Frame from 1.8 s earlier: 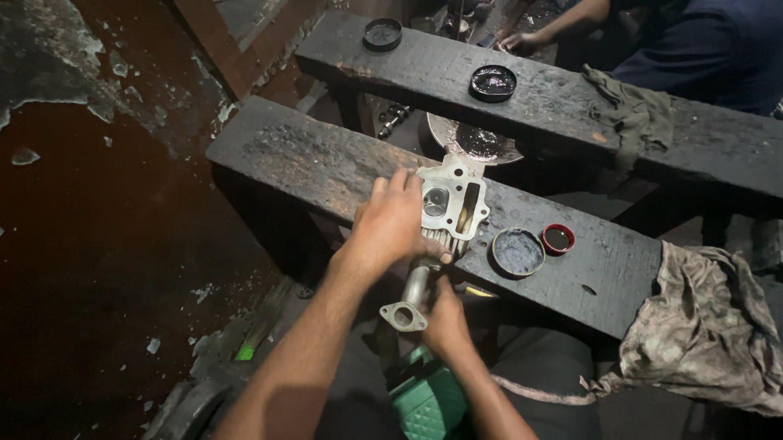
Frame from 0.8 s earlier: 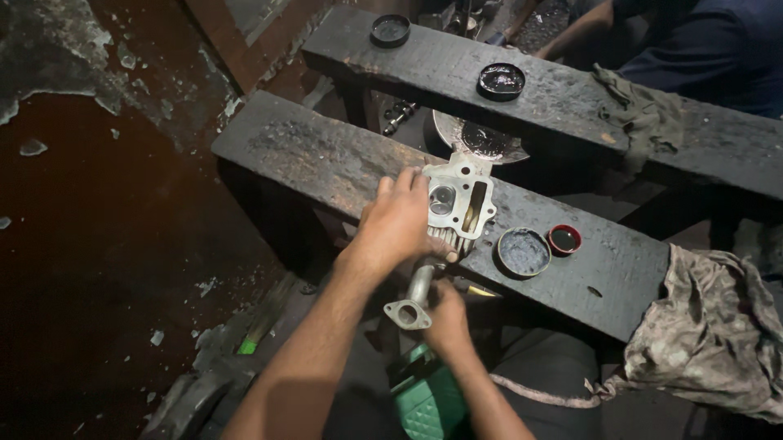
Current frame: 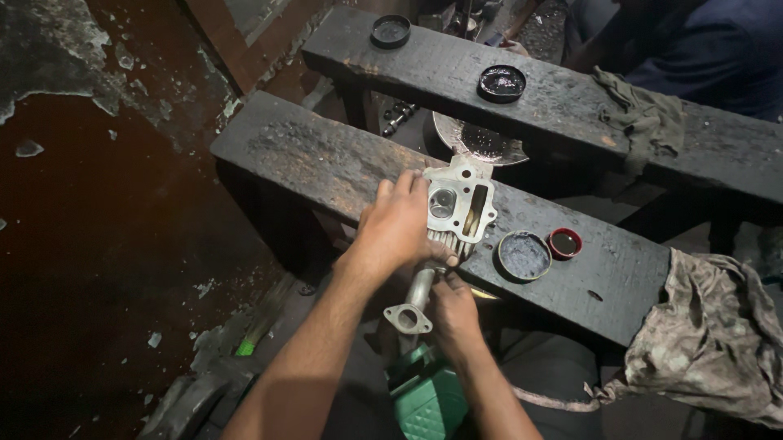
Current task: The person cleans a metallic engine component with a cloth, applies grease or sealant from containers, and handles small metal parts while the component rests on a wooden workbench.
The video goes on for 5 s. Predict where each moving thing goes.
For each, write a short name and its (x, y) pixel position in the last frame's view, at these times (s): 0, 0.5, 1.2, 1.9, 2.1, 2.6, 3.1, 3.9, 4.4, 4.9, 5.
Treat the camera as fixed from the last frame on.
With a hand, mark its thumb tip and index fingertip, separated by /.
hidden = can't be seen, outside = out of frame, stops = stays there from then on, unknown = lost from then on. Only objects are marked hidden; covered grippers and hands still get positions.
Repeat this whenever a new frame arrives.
aluminium cylinder head with intake pipe: (451, 214) (448, 217) (453, 216) (433, 212) (424, 212) (409, 217) (411, 226) (434, 219) stops
small steel engine valve: (442, 200) (442, 200) (442, 200) (442, 200) (442, 200) (436, 214) (450, 189) (469, 315) hidden hidden hidden
thin grey rubber hose: hidden (463, 269) (450, 297) (529, 294) (553, 294) (620, 291) stops
left hand: (451, 265)/(418, 179) (447, 264)/(417, 177) (447, 265)/(426, 177) (399, 254)/(417, 252) (402, 257)/(419, 255) (401, 266)/(411, 259) (400, 275)/(420, 265) (453, 343)/(451, 316) (431, 332)/(431, 326) (441, 342)/(434, 319) (441, 341)/(434, 317)
right hand: (430, 275)/(424, 269) (443, 280)/(433, 275) (448, 304)/(452, 287) (625, 233)/(642, 235) (532, 208)/(541, 203) (432, 212)/(447, 208) (428, 182)/(447, 181) (498, 317)/(484, 320) (487, 308)/(508, 295) (503, 289)/(520, 252) (503, 289)/(519, 253)

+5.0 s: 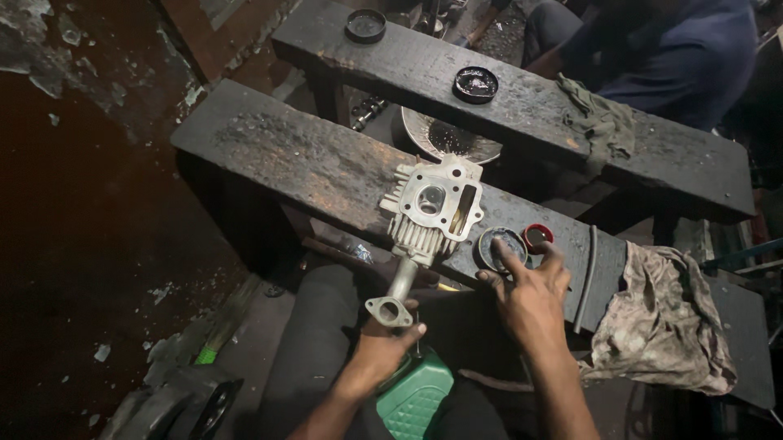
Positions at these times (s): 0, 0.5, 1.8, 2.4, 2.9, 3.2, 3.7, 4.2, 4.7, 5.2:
small steel engine valve: hidden hidden hidden (466, 340) (477, 373) (477, 367) (487, 381) (490, 386) (480, 385) (481, 376)
left hand: (422, 330)/(414, 307) (421, 328)/(414, 312) (426, 344)/(417, 333) (448, 314)/(453, 289) (451, 344)/(461, 330) (451, 353)/(460, 335) (453, 358)/(469, 344) (459, 377)/(471, 354) (451, 366)/(468, 352) (461, 359)/(470, 343)
right hand: (483, 278)/(497, 244) (482, 278)/(498, 245) (484, 280)/(505, 252) (547, 426)/(508, 309) (465, 381)/(445, 339) (492, 397)/(477, 356) (477, 410)/(512, 355) (470, 417)/(493, 353) (459, 404)/(483, 361) (466, 406)/(506, 366)

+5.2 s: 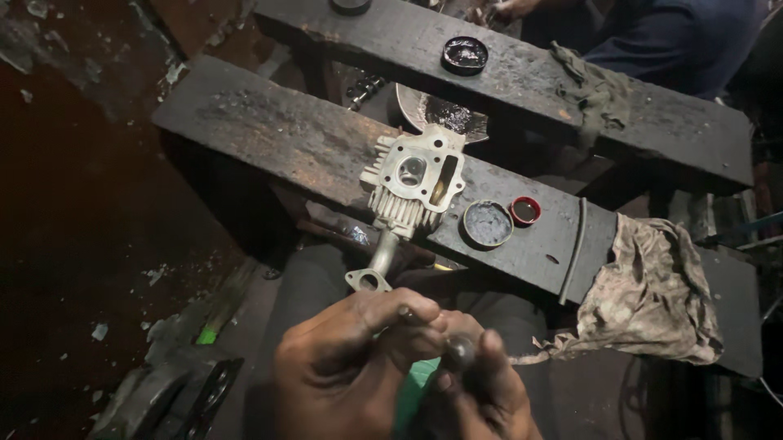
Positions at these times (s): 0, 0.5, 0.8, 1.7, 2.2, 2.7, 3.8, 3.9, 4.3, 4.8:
small steel engine valve: (456, 350) (458, 346) (462, 347) (454, 343) (455, 345) (452, 348) (428, 335) stops
left hand: (427, 329)/(433, 312) (428, 321)/(430, 304) (440, 323)/(439, 302) (439, 318)/(431, 303) (442, 317)/(434, 302) (436, 316)/(427, 304) (417, 296)/(400, 295) stops
right hand: (445, 382)/(483, 340) (452, 379)/(467, 319) (448, 384)/(487, 326) (436, 373)/(479, 334) (449, 376)/(472, 325) (447, 373)/(471, 312) (549, 252)/(538, 201) (549, 252)/(535, 206) (546, 252)/(532, 208) (544, 250)/(531, 213)

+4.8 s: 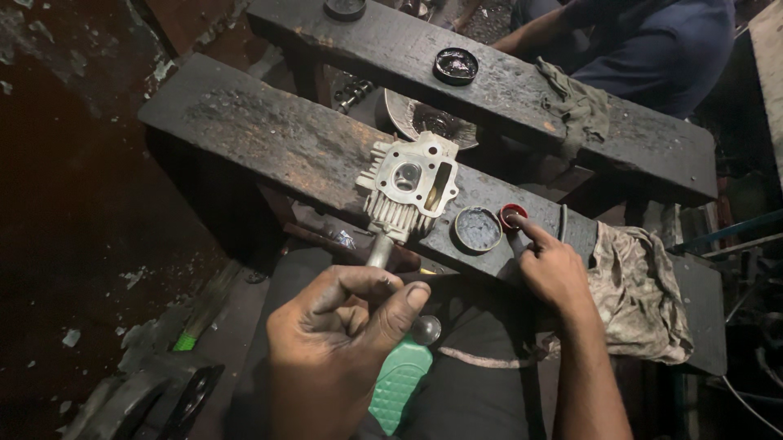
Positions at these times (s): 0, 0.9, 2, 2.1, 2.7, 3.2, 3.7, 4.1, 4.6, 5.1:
aluminium cylinder head with intake pipe: (409, 187) (409, 187) (409, 187) (409, 187) (409, 187) (409, 187) (409, 187) (416, 188) (418, 210) (417, 215)
small steel engine valve: (425, 328) (432, 305) (428, 309) (431, 312) (422, 302) (419, 265) (429, 245) (452, 204) (407, 213) (389, 215)
left hand: (416, 291)/(403, 291) (403, 271)/(399, 250) (400, 286)/(410, 265) (404, 284)/(409, 265) (394, 281)/(404, 264) (414, 287)/(408, 278) (403, 283)/(390, 258) (367, 253)/(387, 262) (379, 278)/(391, 289) (384, 285)/(398, 283)
right hand: (531, 253)/(518, 217) (490, 373)/(489, 263) (480, 413)/(447, 297) (479, 411)/(448, 298) (468, 388)/(440, 294) (472, 324)/(484, 240) (445, 262)/(508, 201) (455, 216)/(513, 175) (413, 230)/(443, 204) (400, 236)/(414, 208)

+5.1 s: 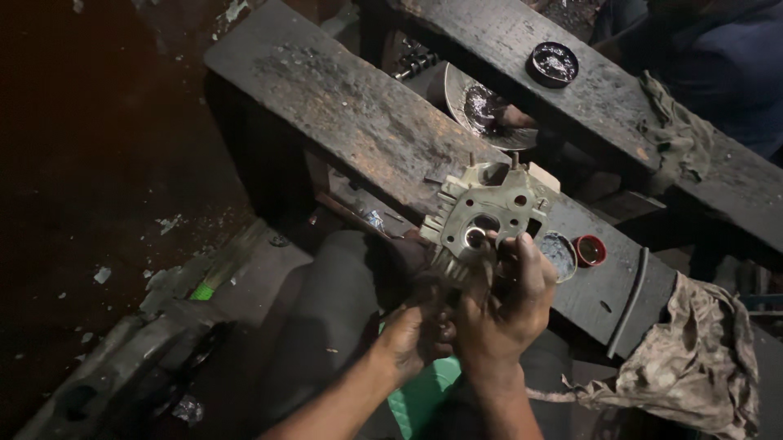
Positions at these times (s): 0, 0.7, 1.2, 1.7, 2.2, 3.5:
aluminium cylinder head with intake pipe: (482, 222) (482, 221) (488, 226) (483, 214) (491, 211) (513, 217)
small steel engine valve: (492, 238) (483, 230) (501, 216) stops
thin grey rubber hose: (631, 303) (631, 303) (631, 303) (631, 303) (631, 303) (429, 362)
stained beige rag: (695, 362) (695, 362) (695, 362) (693, 333) (695, 351) (755, 414)
left hand: (438, 295)/(449, 293) (433, 299)/(446, 306) (437, 290)/(438, 297) (436, 285)/(448, 287) (443, 292)/(458, 263) (477, 232)/(461, 184)
right hand: (486, 257)/(524, 236) (493, 286)/(527, 229) (581, 300)/(615, 258) (687, 348)/(699, 349) (680, 338)/(695, 359) (452, 277)/(448, 263)

